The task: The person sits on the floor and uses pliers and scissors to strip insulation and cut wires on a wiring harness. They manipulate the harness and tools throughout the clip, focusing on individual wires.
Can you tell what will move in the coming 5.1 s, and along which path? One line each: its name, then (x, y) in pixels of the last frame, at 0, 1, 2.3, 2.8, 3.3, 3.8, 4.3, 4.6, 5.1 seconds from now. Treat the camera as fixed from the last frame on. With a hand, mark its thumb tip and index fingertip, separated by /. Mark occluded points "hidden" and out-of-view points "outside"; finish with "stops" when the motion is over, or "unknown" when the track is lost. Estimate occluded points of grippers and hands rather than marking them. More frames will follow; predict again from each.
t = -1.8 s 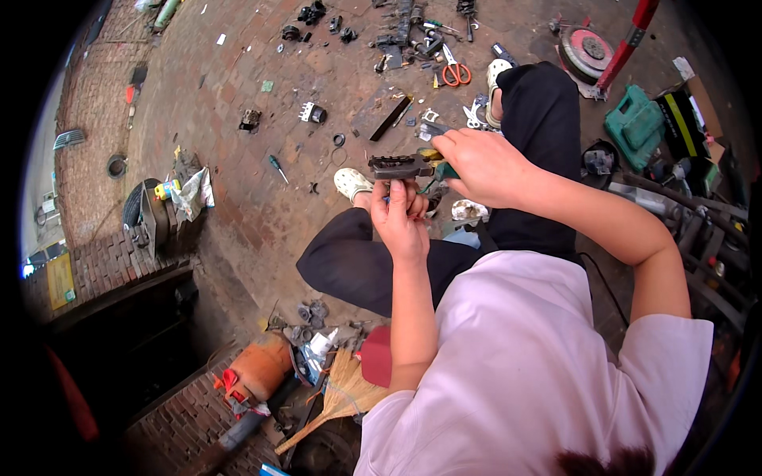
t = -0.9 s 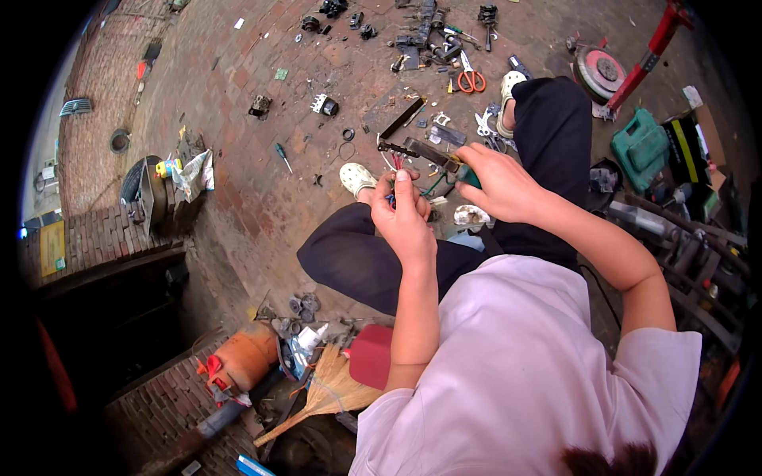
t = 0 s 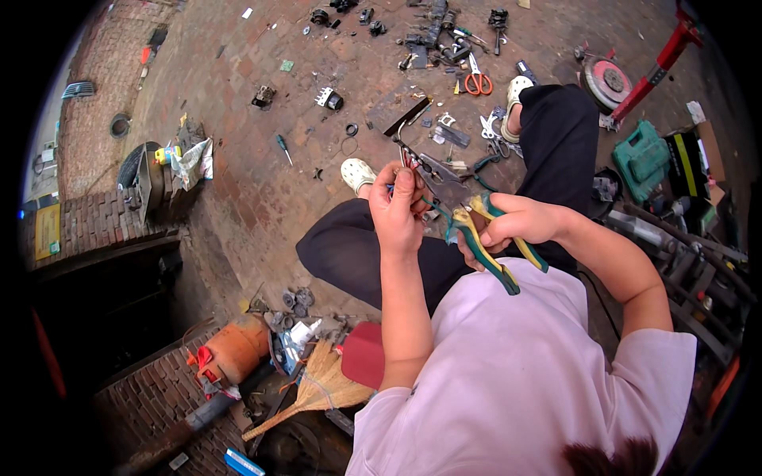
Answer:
green and yellow pliers: (466, 212) (458, 164) (472, 170) (469, 190) (485, 179) (478, 177) (476, 171) (459, 166) (455, 168)
wiring harness with white connector: (411, 184) (410, 170) (418, 160) (419, 166) (424, 157) (422, 163) (442, 177) (435, 189) (426, 191)
left hand: (401, 169)/(414, 176) (406, 150)/(414, 160) (423, 143)/(427, 152) (411, 151)/(422, 159) (409, 145)/(422, 150) (418, 156)/(426, 149) (453, 174)/(459, 149) (455, 181)/(456, 155) (460, 179)/(449, 157)
right hand: (488, 244)/(470, 251) (473, 196)/(476, 180) (483, 201)/(478, 162) (475, 223)/(467, 216) (498, 220)/(478, 196) (496, 218)/(484, 191) (492, 198)/(484, 167) (483, 186)/(473, 155) (481, 186)/(475, 166)

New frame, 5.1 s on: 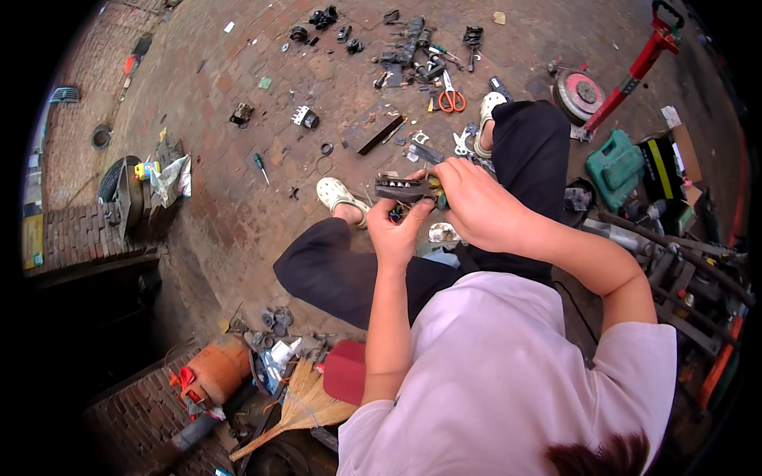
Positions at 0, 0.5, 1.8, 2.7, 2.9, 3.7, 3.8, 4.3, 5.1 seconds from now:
green and yellow pliers: (426, 188) (426, 190) (423, 168) (430, 183) (422, 187) (430, 203) (429, 204) (453, 201) (435, 163)
wiring harness with white connector: (399, 212) (394, 213) (404, 176) (418, 191) (413, 193) (403, 188) (402, 190) (369, 188) (378, 168)
left hand: (431, 199)/(421, 178) (421, 200)/(411, 183) (431, 219)/(390, 203) (443, 213)/(429, 208) (440, 218)/(430, 217) (399, 185)/(401, 191) (396, 186)/(400, 193) (355, 177)/(367, 184) (370, 164)/(379, 169)
right hand: (453, 205)/(446, 186) (447, 213)/(454, 185) (411, 179)/(417, 190) (415, 202)/(424, 205) (414, 204)/(423, 211) (420, 213)/(430, 223) (422, 215)/(432, 223) (438, 205)/(452, 213) (458, 114)/(466, 108)

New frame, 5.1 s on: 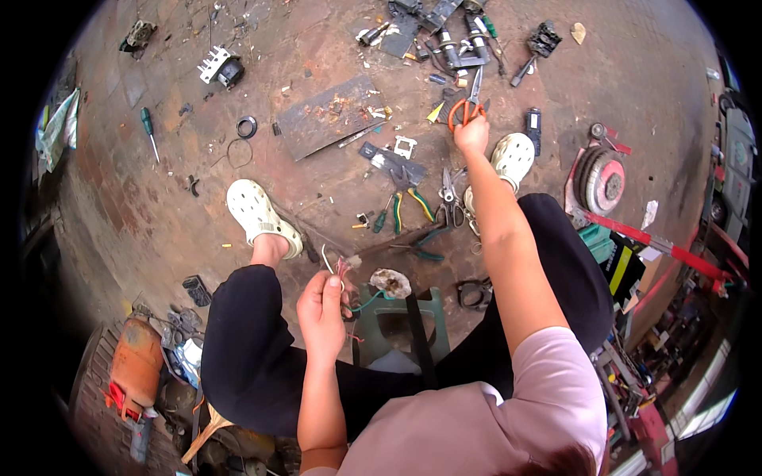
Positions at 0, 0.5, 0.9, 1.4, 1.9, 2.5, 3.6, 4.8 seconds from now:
orange-handled scissors: (472, 102) (440, 212) outside outside outside outside (518, 472) outside
wiring harness with white connector: (346, 283) (341, 284) (349, 397) (412, 471) outside outside (391, 404) (499, 390)
left hand: (333, 275)/(347, 280) (331, 275)/(340, 270) (334, 405)/(341, 393) outside/(415, 462) outside outside (360, 404)/(379, 396) outside/(406, 446)
right hand: (459, 125)/(474, 122) (426, 194)/(427, 191) (421, 437)/(426, 409) (449, 470)/(432, 450) (444, 475)/(449, 456) (460, 467)/(471, 450) (508, 363)/(497, 346) (473, 397)/(496, 392)

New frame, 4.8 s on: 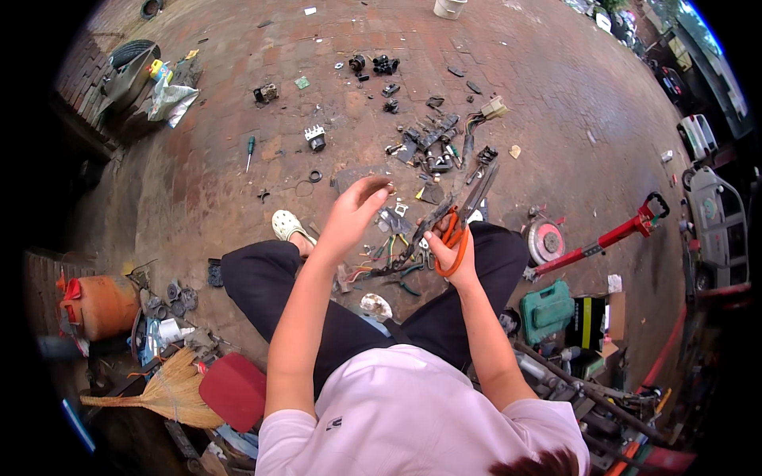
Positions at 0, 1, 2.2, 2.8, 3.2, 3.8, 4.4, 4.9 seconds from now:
orange-handled scissors: (460, 223) (536, 232) (477, 213) (511, 251) (484, 261) (462, 268) (500, 256) (510, 250)
wiring harness with white connector: (438, 212) (446, 227) (432, 242) (386, 255) (372, 239) (356, 236) (366, 229) (371, 214)
left hand: (383, 188)/(390, 181) (445, 181)/(463, 198) (461, 257)/(446, 264) (453, 253)/(440, 244) (445, 255)/(431, 248) (430, 259)/(418, 249) (442, 236)/(432, 225) (451, 230)/(438, 210)
right hand: (427, 235)/(441, 229) (467, 227)/(505, 212) (468, 195)/(456, 207) (496, 233)/(490, 243) (480, 243)/(470, 246) (465, 253)/(444, 259) (497, 246)/(485, 254) (498, 242)/(491, 231)

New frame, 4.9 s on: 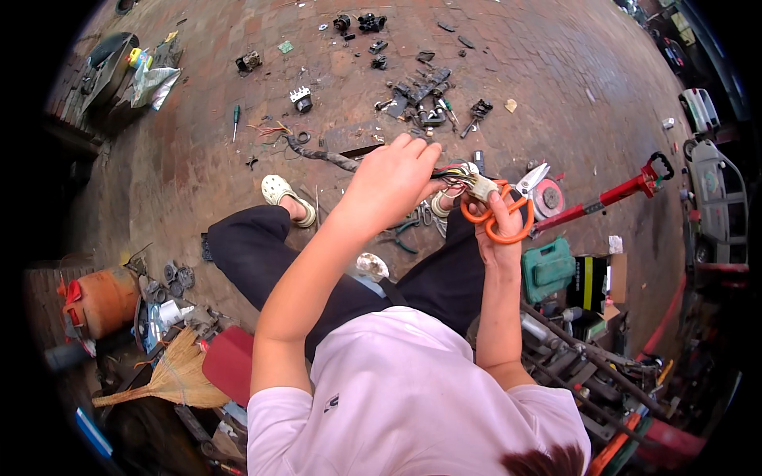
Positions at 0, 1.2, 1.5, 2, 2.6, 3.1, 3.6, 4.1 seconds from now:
orange-handled scissors: (508, 202) (509, 203) (501, 218) (464, 238) (425, 246) (426, 239) (415, 261) (404, 268)
wiring harness with white connector: (357, 165) (422, 173) (406, 195) (360, 219) (333, 212) (363, 205) (343, 191) (346, 187)
left hand: (444, 179)/(428, 157) (480, 382)/(485, 345) (361, 176)/(399, 181) (299, 166)/(311, 167) (258, 152)/(270, 154) (320, 184)/(357, 186) (339, 180)/(344, 171) (350, 181)/(349, 174)
right hand: (496, 193)/(487, 182) (502, 192)/(493, 177) (494, 222)/(488, 204) (444, 271)/(440, 246) (406, 279)/(408, 258) (397, 254)/(409, 232) (408, 268)/(406, 271) (404, 271)/(409, 290)

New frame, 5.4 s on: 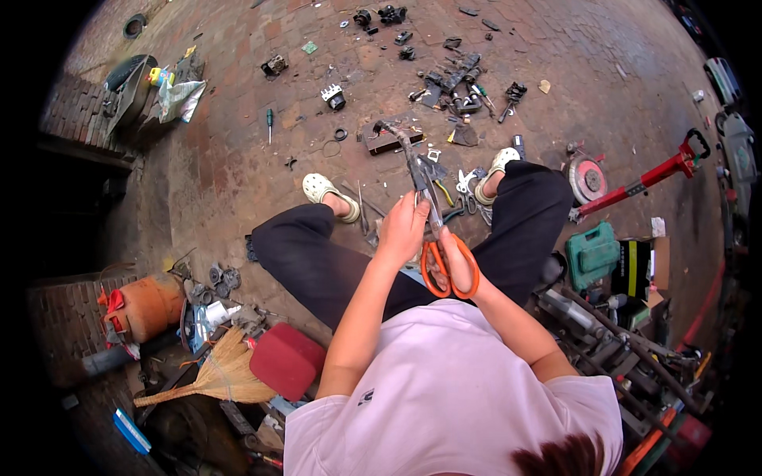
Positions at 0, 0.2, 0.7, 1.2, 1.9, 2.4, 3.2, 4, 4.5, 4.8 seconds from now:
orange-handled scissors: (441, 238) (439, 238) (430, 241) (420, 240) (432, 231) (428, 233) (411, 193) (411, 193) (412, 198) (420, 200)
wiring harness with white connector: (416, 176) (412, 171) (430, 178) (421, 185) (432, 193) (429, 199) (398, 181) (362, 144) (353, 152) (357, 157)
left hand: (426, 200)/(422, 200) (421, 196)/(415, 185) (425, 200)/(421, 185) (420, 211)/(414, 192) (424, 209)/(426, 195) (423, 234)/(427, 216) (389, 187)/(391, 181) (357, 152)/(357, 150) (347, 157)/(355, 167) (346, 152)/(368, 170)
right hand: (444, 228)/(435, 262) (441, 227)/(438, 263) (452, 227)/(421, 258) (448, 221)/(416, 257) (473, 209)/(424, 240) (459, 209)/(429, 242) (477, 163)/(474, 170) (404, 209)/(416, 216) (405, 212)/(422, 215) (412, 209)/(431, 216)

